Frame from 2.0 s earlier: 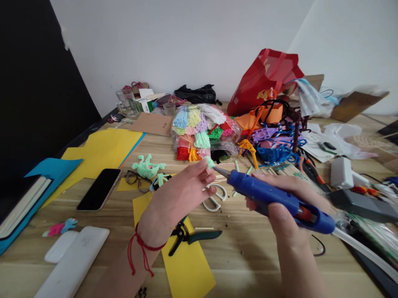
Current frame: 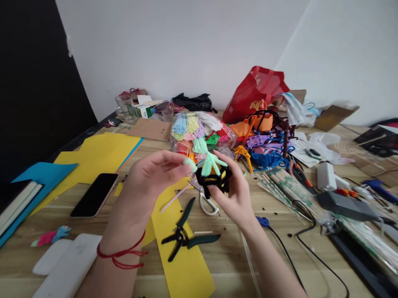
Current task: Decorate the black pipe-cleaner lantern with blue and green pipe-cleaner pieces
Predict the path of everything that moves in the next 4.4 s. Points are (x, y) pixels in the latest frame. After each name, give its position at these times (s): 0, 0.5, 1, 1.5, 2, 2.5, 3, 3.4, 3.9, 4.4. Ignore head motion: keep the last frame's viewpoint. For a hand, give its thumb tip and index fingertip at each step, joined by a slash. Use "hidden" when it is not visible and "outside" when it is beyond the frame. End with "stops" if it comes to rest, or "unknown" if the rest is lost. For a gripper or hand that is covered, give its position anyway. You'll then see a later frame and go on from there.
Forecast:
small mint-green pipe-cleaner piece: (190, 165) (207, 170) (212, 171) (213, 172) (214, 174) (211, 172) (217, 173) (219, 174) (221, 172) (224, 172)
black pipe-cleaner lantern with green top: (213, 175) (223, 174) (223, 174) (225, 175) (223, 176) (216, 178) (218, 176) (219, 175) (221, 176) (223, 176)
left hand: (194, 166)/(185, 164) (210, 174)/(199, 166) (213, 175)/(206, 173) (218, 177)/(207, 170) (226, 179)/(210, 171) (219, 177)/(208, 175) (217, 176)/(212, 174) (216, 180)/(216, 176) (214, 175)/(216, 177) (217, 175)/(220, 177)
right hand: (209, 185)/(214, 154) (217, 187)/(224, 152) (218, 186)/(228, 152) (219, 187)/(231, 155) (214, 191)/(231, 157) (210, 197)/(218, 178) (224, 182)/(221, 177) (223, 183)/(223, 176) (221, 181)/(225, 180) (224, 181)/(228, 181)

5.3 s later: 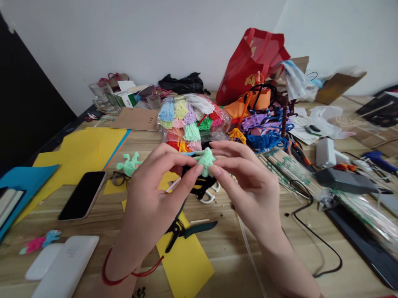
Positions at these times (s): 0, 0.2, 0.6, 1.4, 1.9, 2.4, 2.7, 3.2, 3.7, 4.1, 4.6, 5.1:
black pipe-cleaner lantern with green top: (202, 175) (202, 176) (203, 174) (200, 174) (199, 173) (211, 167) (209, 164) (176, 171) (179, 177) (193, 175) (198, 171) (189, 176)
left hand: (198, 168)/(199, 171) (199, 166)/(199, 169) (201, 168)/(202, 171) (194, 163)/(194, 168) (184, 149)/(187, 166) (192, 162)/(198, 152) (192, 161)/(199, 151) (175, 155)/(178, 160) (176, 164)/(176, 171) (167, 160)/(173, 148) (166, 164)/(166, 166) (165, 159)/(172, 164)
right hand: (212, 170)/(208, 169) (208, 175)/(205, 173) (213, 172)/(210, 175) (211, 176)/(215, 164) (198, 186)/(202, 152) (207, 176)/(213, 154) (204, 174)/(213, 157) (191, 177)/(203, 150) (189, 192)/(190, 154) (195, 192)/(192, 160) (201, 179)/(199, 156) (190, 194)/(197, 153)

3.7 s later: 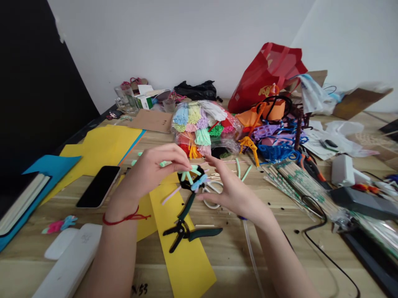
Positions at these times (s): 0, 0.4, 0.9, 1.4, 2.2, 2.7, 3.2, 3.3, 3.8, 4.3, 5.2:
black pipe-cleaner lantern with green top: (192, 178) (208, 177) (214, 174) (204, 177) (212, 171) (210, 173) (207, 173) (207, 173) (207, 174) (209, 170) (178, 164)
left hand: (190, 165)/(189, 172) (188, 160)/(194, 149) (185, 164)/(186, 166) (185, 160)/(193, 164) (195, 167)/(199, 163) (194, 164)/(203, 155) (191, 163)/(200, 156) (192, 164)/(200, 157) (193, 163)/(200, 157) (194, 161)/(196, 168) (175, 155)/(173, 160)
right hand: (199, 193)/(203, 157) (206, 193)/(206, 163) (213, 182)/(215, 159) (201, 195)/(212, 156) (204, 184)/(217, 154) (202, 184)/(215, 156) (199, 186)/(212, 157) (198, 186)/(211, 157) (198, 188)/(210, 158) (198, 187)/(209, 154) unknown

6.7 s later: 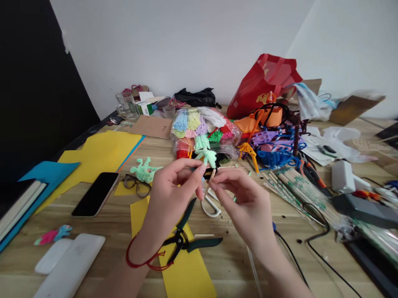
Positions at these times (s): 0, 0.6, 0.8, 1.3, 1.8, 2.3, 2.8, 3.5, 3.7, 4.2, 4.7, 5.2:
thin wooden stick: (210, 182) (212, 182) (212, 178) (215, 173) (216, 172) (241, 163) (234, 157) (232, 170) (232, 170) (226, 174) (219, 176) (216, 178)
left hand: (207, 168)/(206, 172) (213, 173)/(210, 177) (212, 168)/(208, 173) (211, 168)/(214, 172) (207, 168)/(210, 167) (211, 172)/(214, 176) (214, 183)/(213, 188) (208, 173)/(210, 169) (207, 172)/(206, 172) (200, 163)/(198, 165) (202, 168)/(204, 168) (200, 167)/(203, 166)
right hand: (212, 187)/(215, 183) (215, 181)/(214, 178) (215, 181)/(214, 178) (217, 182)/(217, 182) (219, 180)/(219, 176) (223, 181)/(227, 154) (228, 187)/(222, 162) (220, 190)/(216, 169) (221, 188)/(215, 168) (231, 182)/(224, 171) (226, 184)/(217, 181) (224, 187)/(216, 183)

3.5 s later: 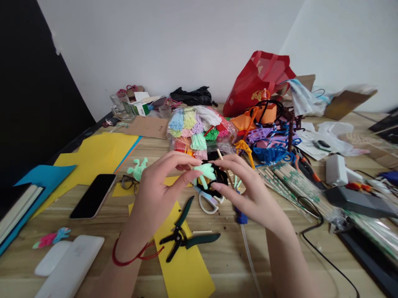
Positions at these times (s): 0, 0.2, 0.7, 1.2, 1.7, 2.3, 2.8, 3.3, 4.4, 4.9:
thin wooden stick: (225, 167) (225, 167) (219, 171) (212, 173) (209, 175) (208, 178) (207, 179) (206, 178) (213, 169) (218, 165)
white-handled scissors: (206, 199) (206, 199) (206, 199) (206, 199) (206, 199) (206, 199) (206, 199) (206, 199) (206, 199) (211, 191)
left hand: (200, 171)/(203, 167) (200, 170)/(199, 170) (193, 162)/(191, 163) (194, 166)/(196, 166) (192, 165)/(195, 164) (191, 165)/(195, 165) (191, 165)/(194, 165) (191, 165)/(194, 164) (172, 169)/(170, 174) (210, 193)/(218, 196)
right hand: (213, 187)/(210, 167) (214, 185)/(208, 166) (224, 178)/(216, 169) (219, 181)/(209, 178) (217, 184)/(208, 180) (214, 188)/(206, 183) (213, 190)/(206, 184) (214, 189)/(206, 182) (215, 176)/(211, 170) (222, 172)/(217, 167)

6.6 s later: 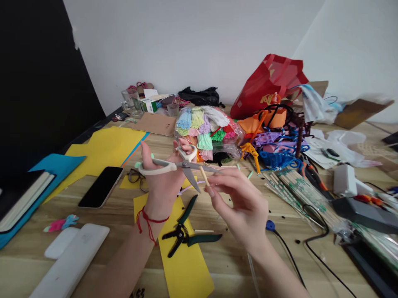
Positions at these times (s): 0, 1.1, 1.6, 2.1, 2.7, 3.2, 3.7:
thin wooden stick: (206, 181) (197, 186) (193, 190) (198, 190) (198, 192) (198, 200) (200, 208)
white-handled scissors: (177, 166) (185, 174) hidden hidden (174, 182) (168, 183) hidden
left hand: (147, 138)/(172, 141) (175, 146)/(184, 147) unknown
right hand: (210, 192)/(207, 182) (199, 196)/(198, 191) (196, 201)/(194, 193) (195, 195)/(202, 196) (193, 198)/(205, 205) (191, 203)/(200, 207) (195, 211)/(205, 212)

